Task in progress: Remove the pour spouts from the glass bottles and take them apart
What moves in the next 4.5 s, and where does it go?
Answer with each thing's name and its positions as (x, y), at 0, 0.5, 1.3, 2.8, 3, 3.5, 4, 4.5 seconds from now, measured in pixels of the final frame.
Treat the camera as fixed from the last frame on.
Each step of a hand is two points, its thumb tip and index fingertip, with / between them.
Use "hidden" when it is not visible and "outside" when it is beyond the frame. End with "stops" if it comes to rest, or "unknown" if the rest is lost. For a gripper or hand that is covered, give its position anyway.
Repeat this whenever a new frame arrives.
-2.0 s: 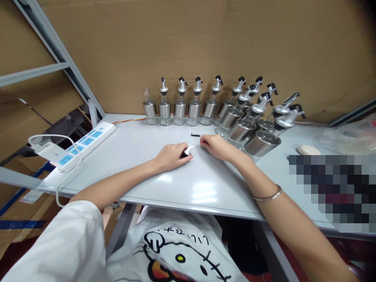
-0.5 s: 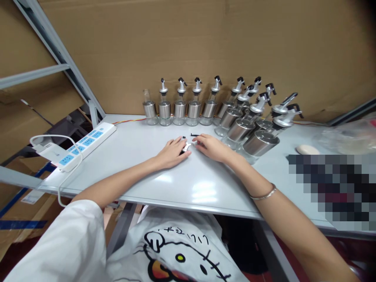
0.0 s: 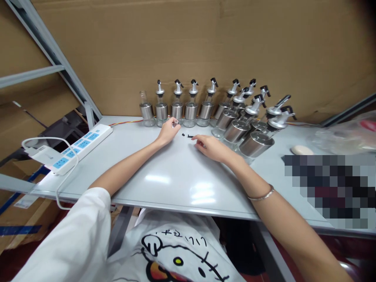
silver pour spout body: (175, 124) (180, 133) (171, 145) (182, 150) (179, 151) (172, 155) (176, 147) (176, 149)
black spout stopper: hidden hidden hidden (177, 149) (176, 149) (169, 153) (172, 146) (175, 148)
small black spout tip: (183, 135) (184, 135) (194, 148) hidden hidden hidden hidden hidden
left hand: (178, 127)/(180, 125) (183, 135)/(184, 136) (171, 151)/(170, 142) (178, 150)/(177, 150) (175, 148)/(178, 147) (168, 150)/(168, 153) (172, 141)/(169, 151) (175, 143)/(170, 156)
right hand: (197, 145)/(191, 141) (198, 143)/(192, 142) (199, 147)/(195, 148) (183, 145)/(189, 158) (179, 151)/(185, 160) (172, 155)/(176, 164) (178, 151)/(178, 150) (184, 150)/(180, 148)

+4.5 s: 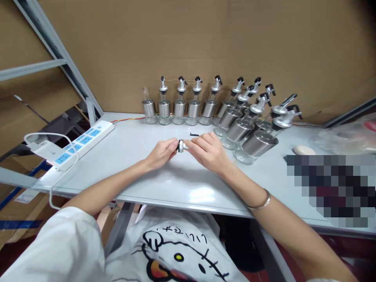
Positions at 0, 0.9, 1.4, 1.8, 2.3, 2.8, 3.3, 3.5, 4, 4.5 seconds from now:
silver pour spout body: (182, 146) (204, 124) (195, 126) (180, 146) (169, 150) (165, 149) stops
black spout stopper: (179, 146) (157, 121) (164, 131) stops
glass bottle with steel sleeve: (164, 110) (164, 110) (164, 110) (164, 110) (164, 110) (164, 110) (164, 110) (164, 110) (165, 109) (170, 98)
silver pour spout body: (163, 87) (163, 87) (163, 87) (163, 87) (163, 87) (163, 87) (163, 87) (163, 87) (164, 87) (166, 61)
black spout lever: (162, 78) (162, 78) (162, 78) (162, 78) (162, 78) (162, 78) (162, 78) (162, 78) (163, 79) (163, 47)
left hand: (179, 140)/(173, 153) (154, 117)/(153, 126) (161, 131)/(165, 127) (175, 158)/(180, 143) (165, 152)/(167, 146) (165, 149)/(166, 145) (169, 138)/(173, 131) (170, 102)/(169, 83) (169, 90)/(168, 87) (173, 65)/(167, 63)
right hand: (187, 147)/(183, 146) (210, 120)/(208, 137) (196, 130)/(197, 130) (182, 149)/(181, 149) (189, 142)/(189, 130) (204, 127)/(210, 119) (206, 127)/(209, 119) (206, 126)/(211, 118) stops

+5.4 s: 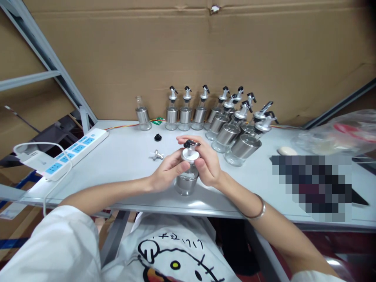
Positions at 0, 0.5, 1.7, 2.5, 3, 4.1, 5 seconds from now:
glass bottle with steel sleeve: (187, 179) (181, 184) (158, 117) stops
silver pour spout body: (190, 153) (190, 161) (197, 127) (193, 130) (183, 145) (180, 164) (183, 183)
black spout stopper: hidden hidden (194, 134) (191, 136) (182, 152) (178, 171) hidden
black spout lever: (191, 144) (192, 151) (200, 122) (195, 123) (180, 136) (184, 156) (187, 175)
left hand: (189, 165)/(197, 152) (189, 172)/(195, 169) (158, 96)/(155, 95) (162, 97)/(158, 96) (186, 165)/(181, 164) (186, 177)/(180, 178) (192, 191)/(178, 190)
right hand: (200, 161)/(179, 148) (191, 177)/(179, 156) (197, 127)/(197, 130) (196, 129)/(193, 131) (178, 148)/(185, 142) (181, 169)/(178, 157) (184, 185)/(185, 170)

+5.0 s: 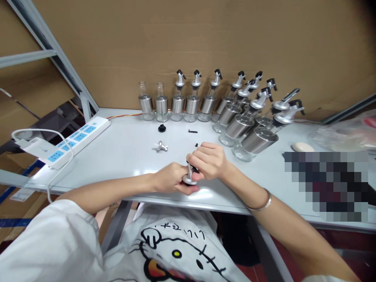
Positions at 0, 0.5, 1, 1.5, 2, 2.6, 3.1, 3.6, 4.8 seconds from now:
silver pour spout body: (189, 177) (190, 185) (190, 185) (190, 183) (190, 176) (184, 170) (187, 175) (185, 163) (183, 162)
black spout lever: (194, 169) (197, 178) (197, 177) hidden hidden hidden (197, 136) (195, 136) hidden
small black spout tip: hidden hidden hidden hidden hidden hidden (187, 165) (187, 155) (185, 151)
left hand: (198, 185)/(183, 183) (199, 195)/(186, 189) (198, 196)/(184, 189) (197, 196)/(185, 190) (198, 188)/(188, 185) (191, 183)/(185, 182) (195, 184)/(191, 176) (190, 171)/(187, 157) (192, 174)/(192, 169)
right hand: (191, 180)/(191, 163) (191, 181)/(195, 170) (189, 188)/(194, 171) (194, 183)/(192, 170) (190, 168)/(190, 166) (178, 167)/(189, 161) (198, 128)/(201, 135) (201, 136)/(196, 139) (192, 135)/(190, 138)

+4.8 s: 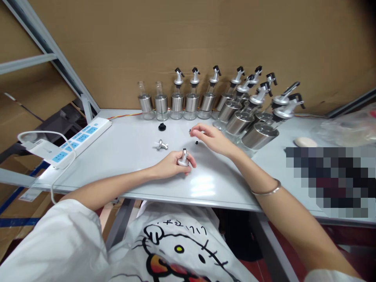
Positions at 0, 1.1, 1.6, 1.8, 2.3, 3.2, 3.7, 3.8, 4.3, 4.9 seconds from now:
silver pour spout body: (183, 160) (185, 158) (185, 158) (184, 157) (183, 155) (184, 156) (184, 156) (184, 156) (183, 154) (191, 140)
small black spout tip: (184, 149) (190, 131) hidden hidden hidden hidden hidden hidden (200, 144) (200, 144)
left hand: (192, 171)/(192, 167) (195, 169)/(193, 164) (196, 168)/(192, 163) (195, 167)/(192, 163) (193, 165)/(191, 161) (194, 164)/(191, 160) (193, 165)/(191, 161) (194, 165)/(192, 161) (189, 164)/(185, 148) (184, 146)/(177, 141)
right hand: (192, 133)/(189, 136) (188, 134)/(193, 143) (202, 137)/(200, 139) (202, 139)/(198, 141) (200, 140)/(196, 140) (199, 145)/(194, 142) (198, 143)/(196, 144) (199, 143)/(196, 144) (193, 133)/(197, 143) (193, 134)/(205, 145)

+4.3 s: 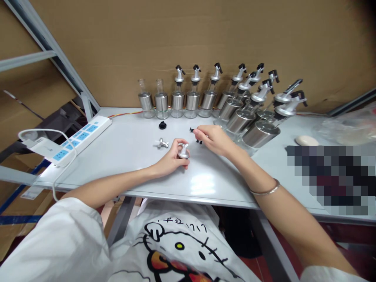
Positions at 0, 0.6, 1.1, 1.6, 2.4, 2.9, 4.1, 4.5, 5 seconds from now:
silver pour spout body: (183, 152) (191, 139) (183, 145) (184, 152) (176, 147) (180, 152) (184, 142) (172, 150) (160, 152)
black spout stopper: hidden (186, 141) (178, 143) (179, 151) (172, 147) (174, 152) (155, 127) stops
left hand: (190, 162)/(186, 146) (184, 144)/(177, 140) (178, 143)/(178, 147) (181, 151)/(176, 152) (173, 141)/(164, 152) (177, 146)/(168, 158) (154, 128)/(157, 125) (156, 125)/(156, 118) (168, 139)/(169, 142)
right hand: (193, 131)/(197, 141) (193, 132)/(206, 144) (183, 143)/(189, 153) (184, 149)/(195, 160) (177, 151)/(183, 150) (182, 152)/(187, 150) (187, 144)/(183, 146) (176, 153)/(175, 152) (170, 158)/(164, 153)

